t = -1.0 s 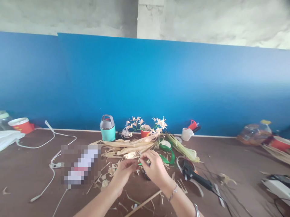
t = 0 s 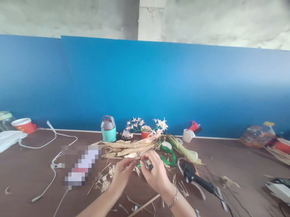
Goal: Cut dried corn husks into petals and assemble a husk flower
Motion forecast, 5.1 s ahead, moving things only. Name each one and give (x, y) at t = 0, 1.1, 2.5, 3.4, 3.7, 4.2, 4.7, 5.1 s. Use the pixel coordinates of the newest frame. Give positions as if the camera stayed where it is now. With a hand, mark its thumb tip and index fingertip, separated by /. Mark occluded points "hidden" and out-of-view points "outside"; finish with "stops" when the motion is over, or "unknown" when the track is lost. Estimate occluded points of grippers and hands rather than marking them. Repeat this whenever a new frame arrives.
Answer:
left hand: (138, 160)/(140, 161) (138, 164)/(139, 168) (133, 156)/(135, 160) (140, 165)/(139, 168) (142, 166)/(141, 173) (144, 168)/(143, 173) (144, 168)/(143, 175) (144, 168)/(142, 176)
right hand: (144, 162)/(141, 161) (143, 161)/(141, 165) (142, 172)/(138, 174) (140, 159)/(138, 164) (142, 160)/(143, 165) (140, 163)/(145, 169) (144, 159)/(146, 167) (144, 160)/(147, 167)

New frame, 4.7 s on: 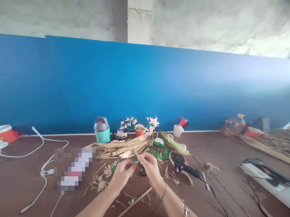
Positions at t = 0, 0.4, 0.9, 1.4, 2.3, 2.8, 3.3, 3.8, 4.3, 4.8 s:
black hot glue gun: (185, 168) (185, 168) (186, 163) (186, 159) (150, 158) (149, 162) (145, 167) (147, 164) (154, 159) (154, 163)
small husk flower on a thin stem: (136, 156) (137, 156) (136, 159) (135, 157) (129, 152) (131, 153) stops
left hand: (139, 164)/(138, 170) (139, 163)/(138, 171) (136, 161)/(137, 167) (135, 160)/(136, 164) (130, 156)/(131, 161) (132, 157)/(132, 160) (133, 159)/(133, 160) (132, 159)/(132, 161) (130, 157)/(130, 161) unknown
right hand: (138, 155)/(141, 163) (139, 155)/(142, 163) (167, 156)/(163, 151) (187, 163)/(188, 163) (143, 162)/(144, 167) (144, 165)/(145, 162) (147, 171)/(146, 170) (150, 169)/(147, 165) (149, 159)/(150, 161) (149, 162)/(149, 163)

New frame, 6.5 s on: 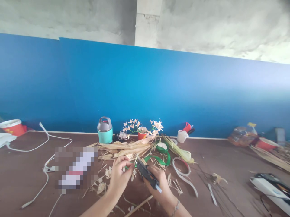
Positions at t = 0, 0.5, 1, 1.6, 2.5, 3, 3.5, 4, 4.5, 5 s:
black hot glue gun: (147, 174) (147, 174) (147, 173) (152, 172) (154, 167) (178, 174) (178, 176) (180, 179) stops
small husk flower on a thin stem: (136, 160) (136, 160) (136, 159) (134, 160) (134, 159) (130, 154) (128, 153) (129, 152) (133, 158) (134, 159)
left hand: (133, 163)/(133, 168) (133, 164)/(133, 169) (133, 162)/(134, 167) (132, 164)/(134, 165) (130, 165)/(134, 167) (128, 157)/(129, 161) (127, 156)/(129, 160) (128, 157)/(129, 160) (130, 160)/(131, 165) (131, 161)/(132, 166)
right hand: (147, 178)/(148, 180) (147, 179)/(148, 181) (147, 177)/(148, 181) (147, 172)/(147, 175) (150, 169)/(150, 170) (187, 183)/(182, 176) (173, 175)/(169, 173) (137, 174)/(134, 177) (140, 155)/(138, 159) (141, 156)/(139, 159)

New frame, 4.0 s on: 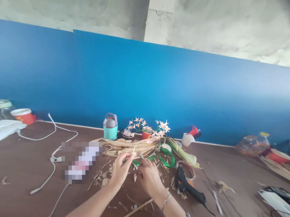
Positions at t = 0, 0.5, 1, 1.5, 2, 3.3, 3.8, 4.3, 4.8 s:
small husk flower on a thin stem: (134, 151) (138, 157) (139, 158) (139, 159) (139, 159) (138, 155) stops
left hand: (133, 155)/(133, 159) (135, 159)/(136, 164) (136, 160)/(136, 165) (136, 160)/(136, 166) (136, 161)/(137, 166) (137, 157)/(137, 162) stops
right hand: (140, 173)/(138, 176) (146, 155)/(144, 158) (146, 156)/(144, 159) (146, 157)/(144, 160) (147, 157)/(145, 160) (143, 157)/(141, 155) (144, 157)/(142, 159) stops

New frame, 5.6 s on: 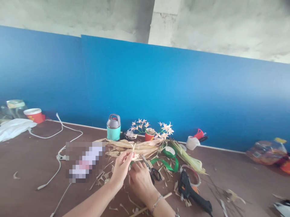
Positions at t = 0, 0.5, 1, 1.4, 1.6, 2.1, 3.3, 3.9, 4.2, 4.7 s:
small husk flower on a thin stem: (133, 148) (139, 156) (140, 156) (140, 155) (139, 153) (137, 152) (137, 152) (137, 152) (137, 152) (140, 157)
left hand: (134, 153)/(135, 157) (137, 157)/(138, 162) (139, 158)/(140, 165) (138, 158)/(139, 164) (137, 158)/(139, 163) (137, 158)/(139, 160) (136, 158)/(138, 160) (137, 157)/(137, 159) (137, 157)/(138, 161) (138, 160)/(138, 165)
right hand: (133, 174)/(130, 176) (142, 156)/(143, 158) (143, 155)/(143, 157) (144, 156)/(147, 160) (144, 156)/(147, 155) (144, 158)/(147, 157) (144, 162)/(144, 160) (141, 159)/(140, 157) (144, 155)/(144, 155) (145, 158)/(142, 157)

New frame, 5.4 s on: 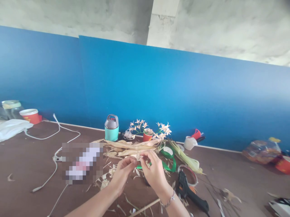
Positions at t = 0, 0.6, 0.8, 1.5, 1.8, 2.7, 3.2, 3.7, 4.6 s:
left hand: (137, 161)/(136, 167) (138, 162)/(138, 168) (138, 163)/(139, 167) (138, 161)/(138, 167) (139, 162)/(137, 168) (138, 161)/(136, 161) (139, 163)/(139, 160) (137, 161)/(137, 158) (139, 163)/(138, 165)
right hand: (143, 159)/(139, 158) (143, 158)/(140, 157) (143, 159)/(140, 157) (144, 160)/(141, 155) (145, 153)/(143, 152) (144, 155)/(142, 155) (142, 156)/(141, 155) (145, 152)/(144, 152) (142, 156)/(143, 162)

